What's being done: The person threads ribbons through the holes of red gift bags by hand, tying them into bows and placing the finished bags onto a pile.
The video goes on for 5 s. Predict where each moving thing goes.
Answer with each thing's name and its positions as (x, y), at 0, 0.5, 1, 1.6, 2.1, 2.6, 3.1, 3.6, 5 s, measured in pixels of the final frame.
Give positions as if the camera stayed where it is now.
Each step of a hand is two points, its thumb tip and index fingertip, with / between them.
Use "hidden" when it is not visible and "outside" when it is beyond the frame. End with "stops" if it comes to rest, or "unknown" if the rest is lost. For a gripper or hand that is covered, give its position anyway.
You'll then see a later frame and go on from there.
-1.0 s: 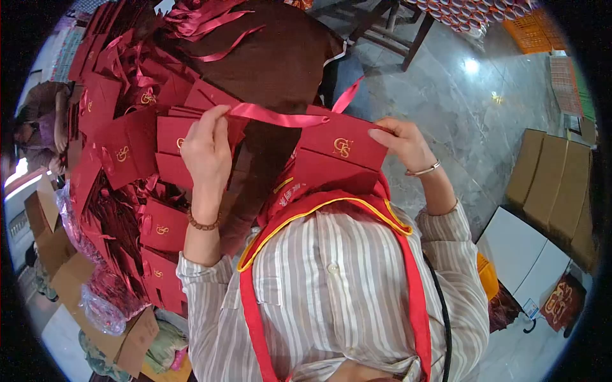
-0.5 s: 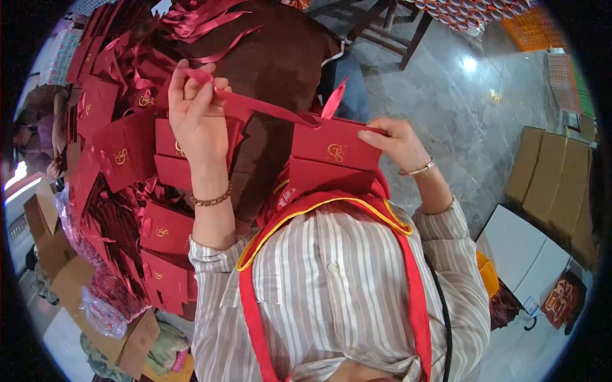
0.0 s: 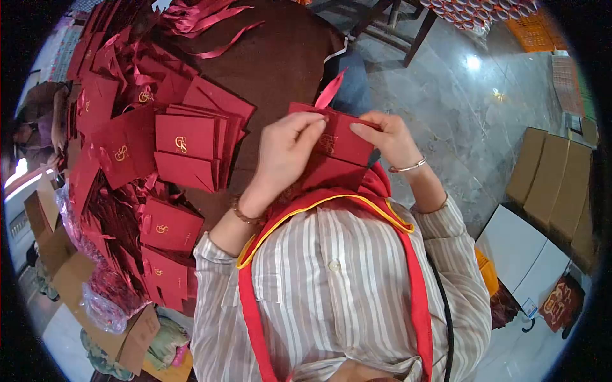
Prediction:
red gift bag with gold logo: (333, 151) (338, 152) (340, 153) (347, 154) (353, 157) (351, 157) (351, 158) (351, 157) (368, 155)
pink-red satin ribbon: (323, 118) (288, 122) (289, 121) (292, 122) (294, 122) (295, 122) (297, 124) (293, 123) (307, 126)
left hand: (318, 123)/(320, 119) (331, 133)/(328, 130) (335, 133)/(331, 128) (345, 135)/(337, 135) (348, 138)/(344, 137) (348, 138)/(343, 136) (350, 144)/(348, 140) (349, 137)/(345, 133) (365, 144)/(363, 141)
right hand: (355, 128)/(353, 130) (353, 134)/(348, 128) (354, 131)/(351, 130) (358, 140)/(354, 131) (362, 141)/(358, 132) (362, 142)/(358, 132) (366, 142)/(361, 134) (365, 141)/(362, 132) (379, 151)/(381, 145)

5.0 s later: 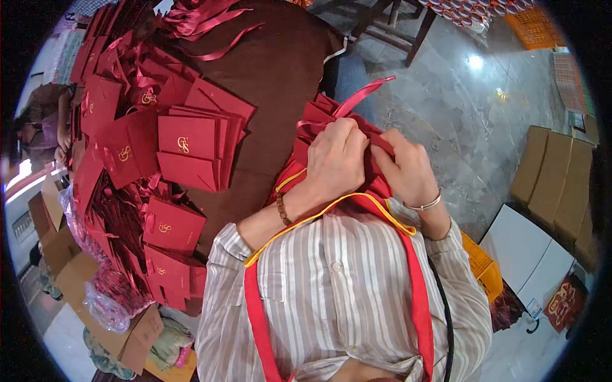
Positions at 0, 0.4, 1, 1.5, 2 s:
red gift bag with gold logo: (366, 153) (367, 154) (357, 152) (337, 157) (333, 157)
pink-red satin ribbon: (305, 124) (301, 126) (283, 129) (346, 153) (346, 144)
left hand: (363, 142)/(361, 138) (362, 141)/(358, 139) (348, 137)/(353, 130) (346, 135)/(340, 134) (350, 106)/(344, 109)
right hand: (378, 149)/(380, 142) (379, 151)/(380, 143) (377, 144)/(373, 131) (367, 152)/(361, 143) (366, 155)/(359, 149)

